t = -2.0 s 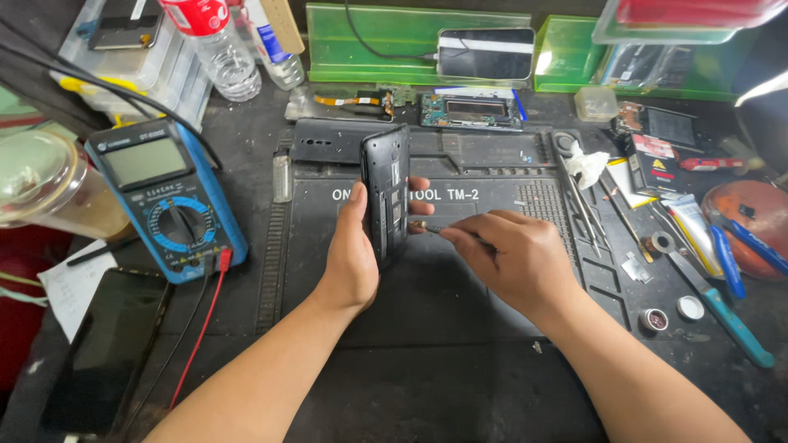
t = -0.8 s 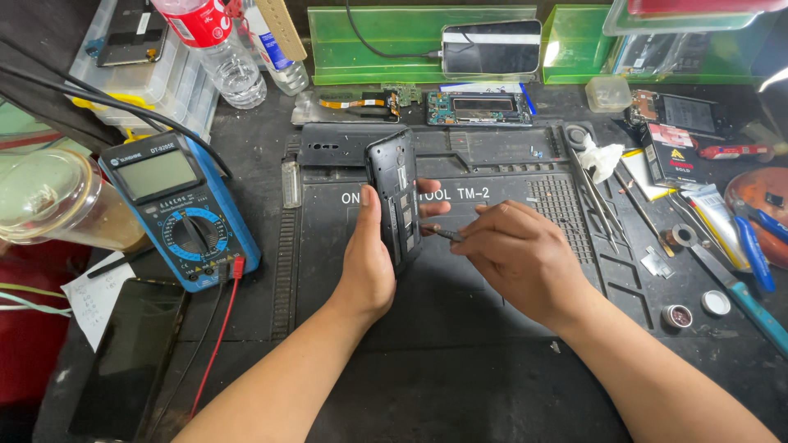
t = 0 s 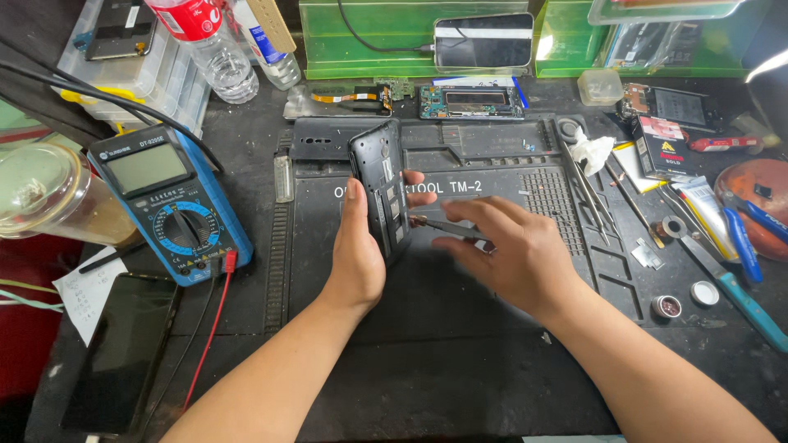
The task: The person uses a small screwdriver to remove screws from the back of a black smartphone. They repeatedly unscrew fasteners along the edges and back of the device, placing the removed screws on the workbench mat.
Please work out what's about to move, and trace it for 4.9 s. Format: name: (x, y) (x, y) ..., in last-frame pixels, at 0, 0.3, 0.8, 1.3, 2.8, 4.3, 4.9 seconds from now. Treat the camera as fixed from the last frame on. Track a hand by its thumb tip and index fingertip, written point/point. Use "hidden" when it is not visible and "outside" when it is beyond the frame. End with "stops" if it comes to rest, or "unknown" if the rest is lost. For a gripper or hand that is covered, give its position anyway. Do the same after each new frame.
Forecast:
black smartphone: (382, 190) (379, 189) (379, 190) (379, 191) (286, 166) (327, 171) (336, 172)
small gray screwdriver: (458, 230) (458, 229) (457, 230) (456, 232) (470, 207) (527, 160) (421, 262)
left hand: (350, 184)/(394, 164) (346, 182)/(400, 166) (345, 182)/(395, 167) (345, 182)/(399, 171) (237, 161)/(291, 135) (289, 176)/(355, 141) (303, 169)/(358, 150)
right hand: (441, 236)/(443, 208) (446, 238)/(450, 184) (444, 237)/(446, 183) (448, 236)/(441, 194) (464, 213)/(464, 198) (543, 170)/(508, 140) (420, 265)/(417, 253)

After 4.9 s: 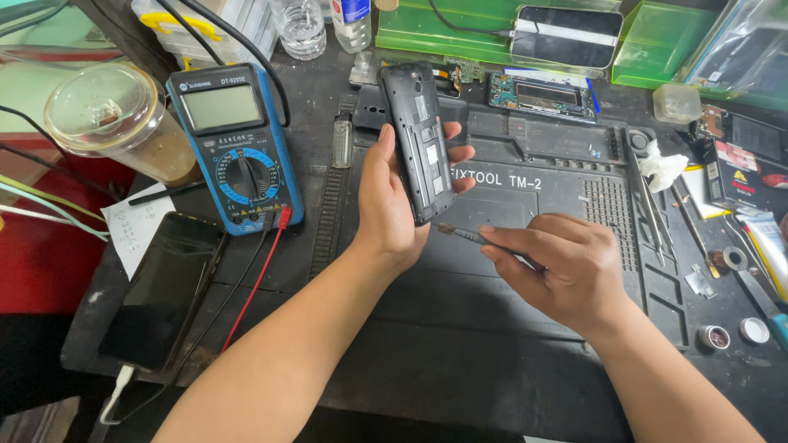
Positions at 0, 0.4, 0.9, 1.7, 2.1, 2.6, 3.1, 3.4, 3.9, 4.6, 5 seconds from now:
black smartphone: (417, 140) (424, 146) (440, 149) (439, 158) (429, 153) (427, 148) (429, 149) (426, 149) (423, 144) (380, 136) (372, 124)
small gray screwdriver: (490, 244) (484, 247) (482, 248) (488, 248) (486, 246) (475, 242) (478, 241) (480, 241) (481, 238) (511, 201) (492, 147)
left hand: (388, 131)/(442, 122) (398, 139)/(451, 132) (420, 145)/(448, 125) (423, 162)/(446, 133) (414, 155)/(432, 127) (410, 147)/(422, 121) (414, 148)/(427, 121) (412, 148)/(426, 121) (406, 143)/(427, 121) (355, 122)/(390, 109) (345, 113)/(376, 105)
right hand: (488, 247)/(488, 235) (481, 250)/(479, 238) (477, 252)/(477, 244) (484, 248)/(479, 217) (474, 250)/(470, 215) (472, 245)/(467, 218) (480, 239)/(473, 218) (478, 240)/(471, 219) (481, 241)/(477, 230) (518, 208)/(520, 181) (474, 139)/(475, 134)

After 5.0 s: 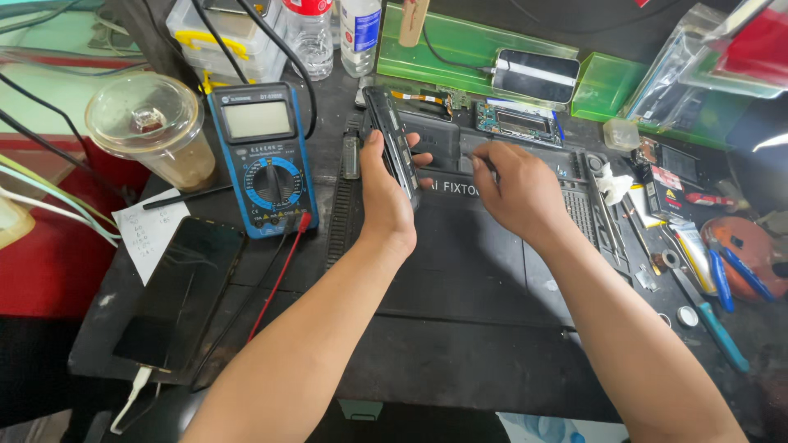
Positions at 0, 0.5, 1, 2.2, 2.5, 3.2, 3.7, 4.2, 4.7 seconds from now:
black smartphone: (393, 144) (396, 150) (456, 178) (439, 168) (442, 166) (455, 170) (451, 169) (456, 172) (458, 171)
small gray screwdriver: (490, 167) (505, 141) (542, 210) (509, 234) (507, 235) (504, 238) (498, 237) stops
left hand: (375, 134)/(393, 128) (374, 137)/(402, 130) (428, 163)/(474, 164) (420, 160)/(452, 140) (422, 162)/(453, 141) (441, 166)/(461, 153) (436, 165)/(459, 159) (443, 166)/(460, 162) (445, 163)/(464, 163)
right hand: (475, 160)/(475, 156) (491, 144)/(497, 131) (549, 207)/(526, 196) (507, 235)/(508, 230) (506, 236)/(508, 234) (504, 236)/(499, 237) (504, 235)/(496, 239) (497, 239)/(493, 235) (494, 236)/(493, 236)

